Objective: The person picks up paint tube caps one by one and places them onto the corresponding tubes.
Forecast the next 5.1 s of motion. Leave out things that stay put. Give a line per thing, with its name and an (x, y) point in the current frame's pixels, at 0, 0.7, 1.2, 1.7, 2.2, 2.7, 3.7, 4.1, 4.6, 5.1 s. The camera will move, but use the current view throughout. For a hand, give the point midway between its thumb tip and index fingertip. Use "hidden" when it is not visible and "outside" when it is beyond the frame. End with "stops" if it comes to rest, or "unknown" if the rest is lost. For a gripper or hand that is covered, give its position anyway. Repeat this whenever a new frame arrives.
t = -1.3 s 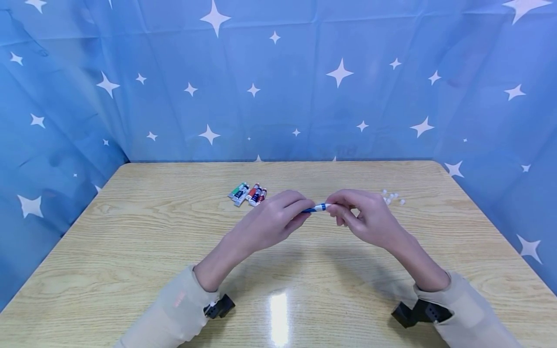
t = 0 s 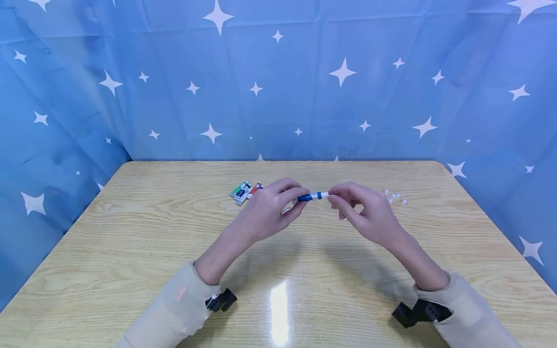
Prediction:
blue paint tube: (309, 197) (298, 188) (292, 189) (288, 195) (283, 201) (281, 207) (277, 210) stops
white tube cap: (325, 194) (312, 184) (304, 185) (298, 191) (291, 199) (289, 204) stops
left hand: (314, 200) (304, 192) (298, 193) (294, 200) (287, 205) (287, 211) (277, 193) (274, 192) (272, 194) (273, 197)
right hand: (336, 199) (348, 191) (355, 187) (359, 186) (362, 184) (366, 183) (371, 180) (376, 177) (387, 171) (397, 174)

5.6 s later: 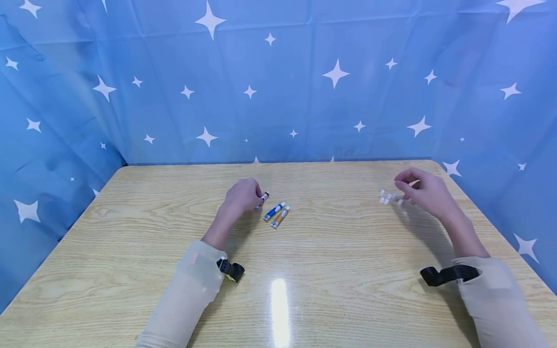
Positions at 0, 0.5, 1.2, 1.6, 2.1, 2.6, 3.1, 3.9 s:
dark red paint tube: (262, 199) (263, 200) (262, 200) (262, 200) (263, 197) (268, 194) (275, 194) (291, 197)
white tube cap: (400, 202) (400, 202) (398, 201) (398, 200) (394, 194) (387, 189) (376, 186) (351, 189)
left hand: (268, 203) (266, 203) (265, 204) (263, 206) (271, 201) (273, 198) (279, 197) (295, 201)
right hand: (403, 182) (404, 194) (403, 201) (404, 201) (402, 195) (394, 189) (382, 186) (357, 191)

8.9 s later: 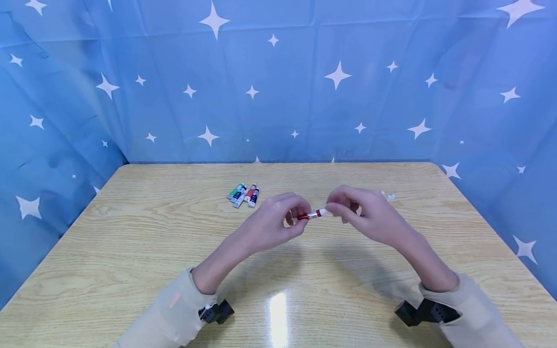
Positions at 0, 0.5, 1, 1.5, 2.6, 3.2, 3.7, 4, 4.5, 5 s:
dark red paint tube: (309, 216) (309, 215) (310, 215) (309, 215) (311, 209) (307, 203) (291, 194) (285, 193) (280, 191) (277, 195)
white tube cap: (324, 212) (324, 211) (324, 210) (323, 212) (325, 206) (320, 200) (304, 188) (298, 186) (291, 185) (287, 188)
left hand: (314, 219) (314, 219) (314, 219) (315, 219) (318, 214) (313, 207) (299, 198) (293, 197) (288, 196) (285, 198)
right hand: (336, 210) (335, 216) (331, 217) (332, 217) (335, 211) (332, 208) (337, 199) (342, 194) (346, 190) (351, 187)

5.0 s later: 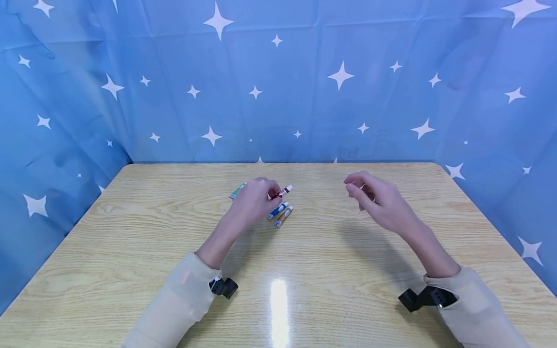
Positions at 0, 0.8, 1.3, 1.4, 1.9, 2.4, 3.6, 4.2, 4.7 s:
dark red paint tube: (280, 194) (277, 202) (275, 204) (275, 206) (271, 210) stops
white tube cap: (290, 188) (285, 198) (282, 199) stops
left hand: (287, 198) (281, 206) (279, 209) (279, 210) (274, 196) (267, 189) (262, 200) (258, 204) (259, 204)
right hand: (354, 187) (361, 183) (363, 181) (364, 181) (367, 180) (370, 178) (389, 181) (396, 195) (394, 202)

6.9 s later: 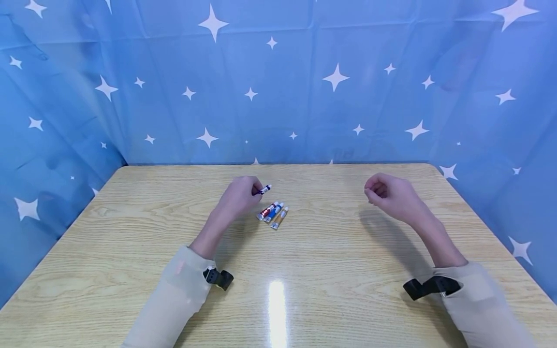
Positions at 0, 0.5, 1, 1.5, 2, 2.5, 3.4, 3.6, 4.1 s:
dark purple paint tube: (262, 190) (272, 194) (286, 199) (292, 206) (296, 213) (301, 215) stops
white tube cap: (366, 190) (356, 191) (342, 194) (331, 198) (321, 206) (315, 211) (316, 210) stops
left hand: (268, 194) (279, 196) (293, 202) (299, 210) (302, 217) (307, 219) (310, 219) stops
right hand: (373, 192) (363, 192) (348, 196) (339, 201) (330, 210) (326, 214) (326, 213) (327, 213) (331, 213)

